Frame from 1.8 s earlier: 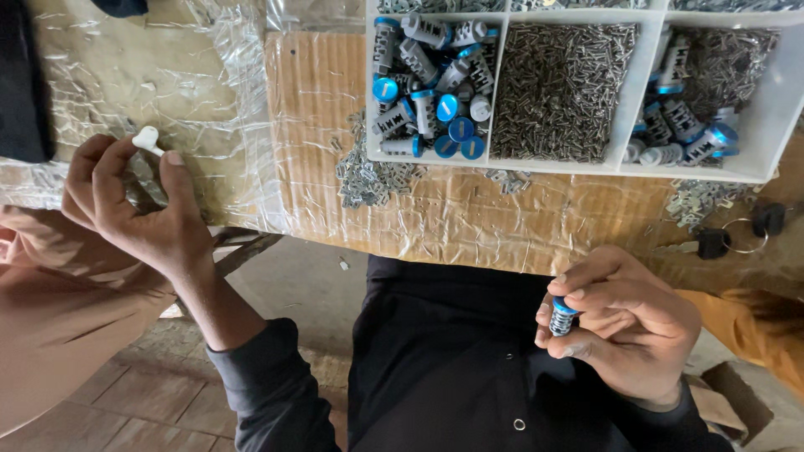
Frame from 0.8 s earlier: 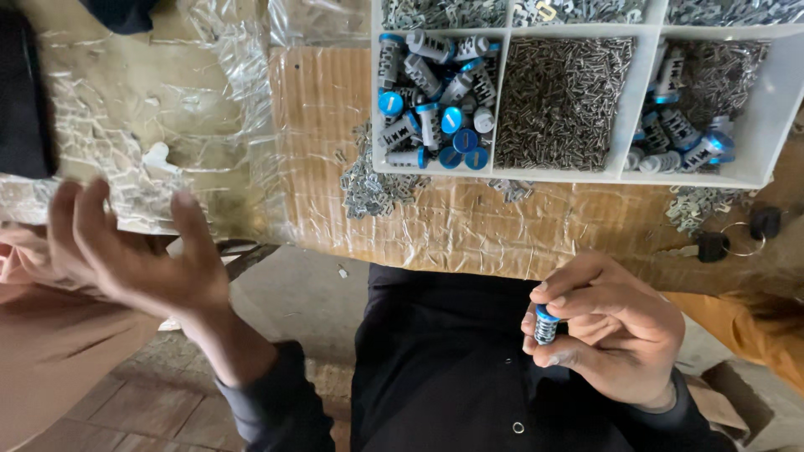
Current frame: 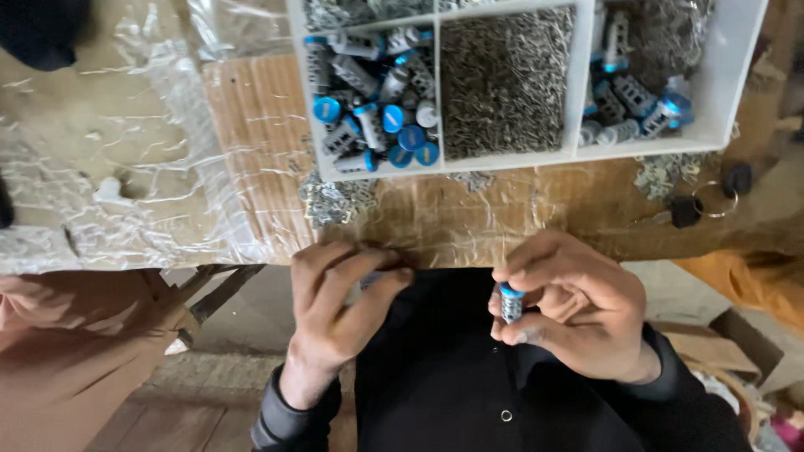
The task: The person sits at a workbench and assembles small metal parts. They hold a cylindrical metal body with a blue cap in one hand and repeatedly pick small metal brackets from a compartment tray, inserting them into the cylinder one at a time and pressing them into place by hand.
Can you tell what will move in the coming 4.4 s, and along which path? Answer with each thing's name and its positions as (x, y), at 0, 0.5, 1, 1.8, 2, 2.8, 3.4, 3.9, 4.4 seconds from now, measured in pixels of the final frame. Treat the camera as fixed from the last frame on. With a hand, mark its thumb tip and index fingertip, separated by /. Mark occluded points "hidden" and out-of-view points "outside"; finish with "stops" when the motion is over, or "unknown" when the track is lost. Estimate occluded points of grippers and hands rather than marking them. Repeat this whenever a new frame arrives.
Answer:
blue-capped lock cylinder: (511, 303) (517, 297) (509, 314) (510, 273) (495, 268) outside (518, 267) outside hidden
pair of black-headed keys on a ring: (706, 201) (706, 201) (706, 201) (706, 201) (706, 201) (572, 258) (468, 303) hidden hidden
left hand: (395, 274)/(398, 269) (508, 316)/(509, 310) (454, 297)/(464, 270) (454, 282)/(448, 281) (483, 284)/(490, 286) (655, 238)/(684, 198) (484, 297)/(470, 292) outside (335, 180)/(327, 156)
right hand: (514, 327)/(517, 280) (518, 319)/(521, 278) (510, 331)/(508, 290) (510, 299)/(518, 249) (495, 297)/(500, 254) outside (539, 251)/(528, 222) (617, 367)/(642, 302) outside

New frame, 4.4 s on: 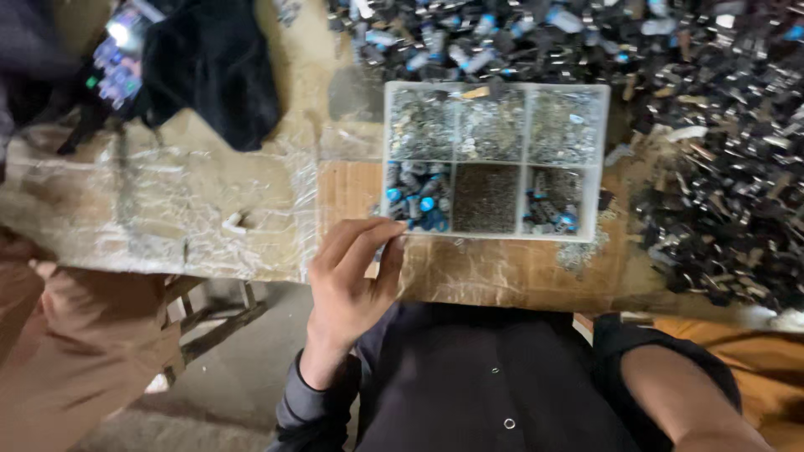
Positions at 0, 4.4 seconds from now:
right hand: outside (554, 308)/(562, 308)

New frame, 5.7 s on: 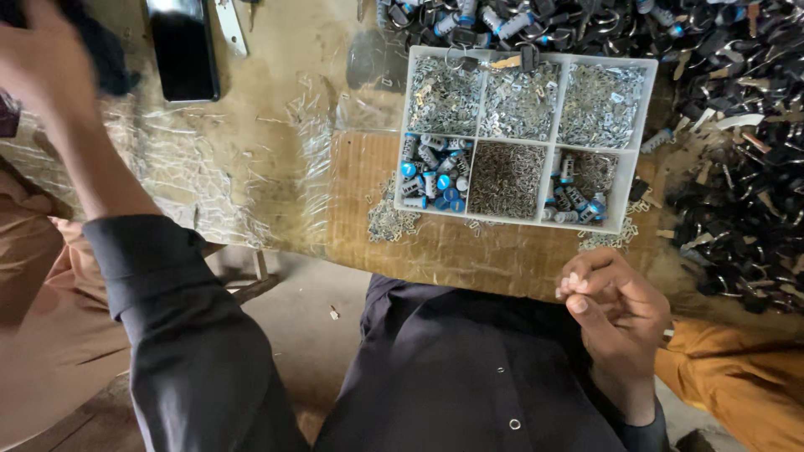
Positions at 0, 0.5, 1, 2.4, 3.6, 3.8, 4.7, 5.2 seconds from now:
black cloth: hidden (218, 27) (278, 49) stops
blue-capped lock cylinder: hidden hidden hidden (587, 193) (548, 215) (546, 214) (547, 201) (555, 200)
right hand: (568, 296)/(578, 299) (560, 307)/(572, 303) (600, 269)/(614, 259) (572, 209)/(600, 170) (531, 230)/(562, 201) (529, 229)/(559, 204) (532, 216)/(562, 187) (538, 215)/(571, 188)

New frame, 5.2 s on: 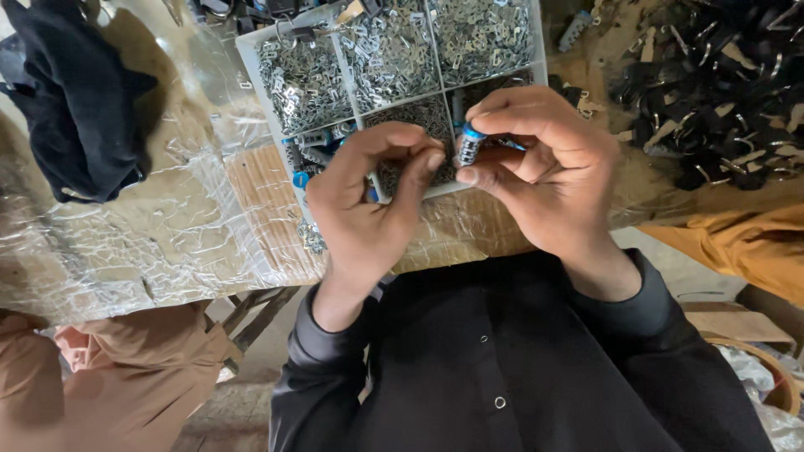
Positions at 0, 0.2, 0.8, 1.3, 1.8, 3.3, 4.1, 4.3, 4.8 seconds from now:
blue-capped lock cylinder: (470, 144) (466, 155) (471, 130) (460, 139) (459, 141) (461, 141) (456, 149) (451, 148) (458, 135)
left hand: (431, 148)/(418, 135) (437, 161)/(411, 148) (423, 142)/(418, 131) (429, 143)/(427, 125) (430, 154)/(412, 137) (433, 154)/(423, 138) (435, 165)/(413, 162) (433, 153)/(409, 145) (409, 148)/(408, 130)
right hand: (460, 167)/(480, 126) (455, 174)/(477, 135) (462, 152)/(480, 111) (451, 160)/(471, 123) (454, 156)/(470, 127) (451, 161)/(469, 126) (456, 157)/(469, 141) (451, 162)/(462, 137) (452, 156)/(470, 109)

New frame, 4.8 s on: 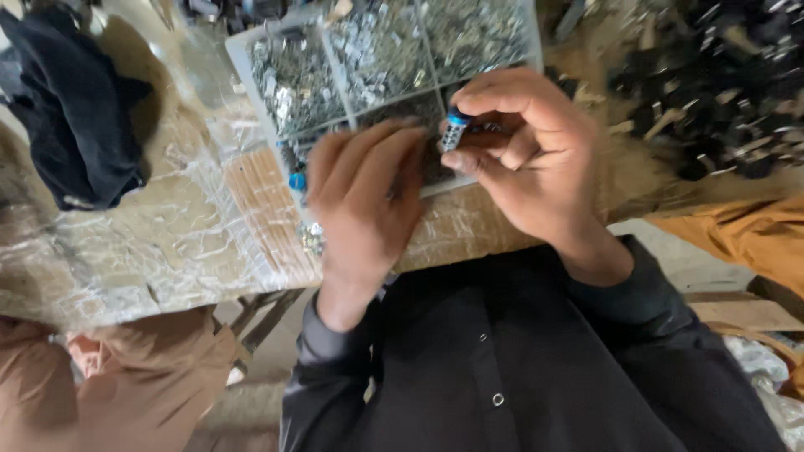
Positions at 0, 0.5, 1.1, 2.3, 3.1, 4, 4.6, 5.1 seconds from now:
blue-capped lock cylinder: (454, 131) (586, 208) (530, 209) (619, 213) (609, 230) (451, 287) (465, 268) (442, 297)
pair of black-headed keys on a ring: hidden hidden outside (594, 190) stops
left hand: (404, 146)/(402, 128) outside outside (445, 245)/(448, 232) (435, 252)/(436, 250) (387, 268)/(357, 236) (426, 283)/(428, 279) (434, 297)/(421, 275)
right hand: (449, 152)/(464, 104) (569, 232)/(602, 197) (524, 233)/(544, 201) (598, 230)/(636, 208) (587, 250)/(621, 226) (451, 305)/(444, 278) (468, 288)/(465, 253) (451, 313)/(439, 286)

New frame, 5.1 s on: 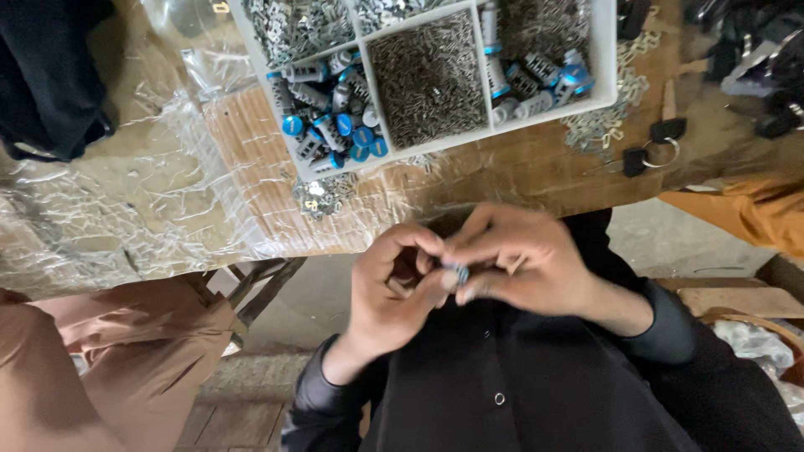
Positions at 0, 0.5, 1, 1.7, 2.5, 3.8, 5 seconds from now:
blue-capped lock cylinder: (457, 272) (501, 247) (503, 239) (495, 233) (492, 228) (499, 243) (510, 281)
left hand: (449, 272)/(435, 247) (414, 233)/(413, 237) (376, 232)/(384, 219) (446, 247)/(459, 234) (481, 232)/(481, 228) (490, 253)/(498, 250) (479, 226)/(440, 166)
right hand: (466, 291)/(455, 260) (501, 268)/(505, 231) (502, 263)/(508, 219) (495, 259)/(501, 212) (494, 254)/(498, 212) (500, 267)/(502, 227) (511, 295)/(511, 259)

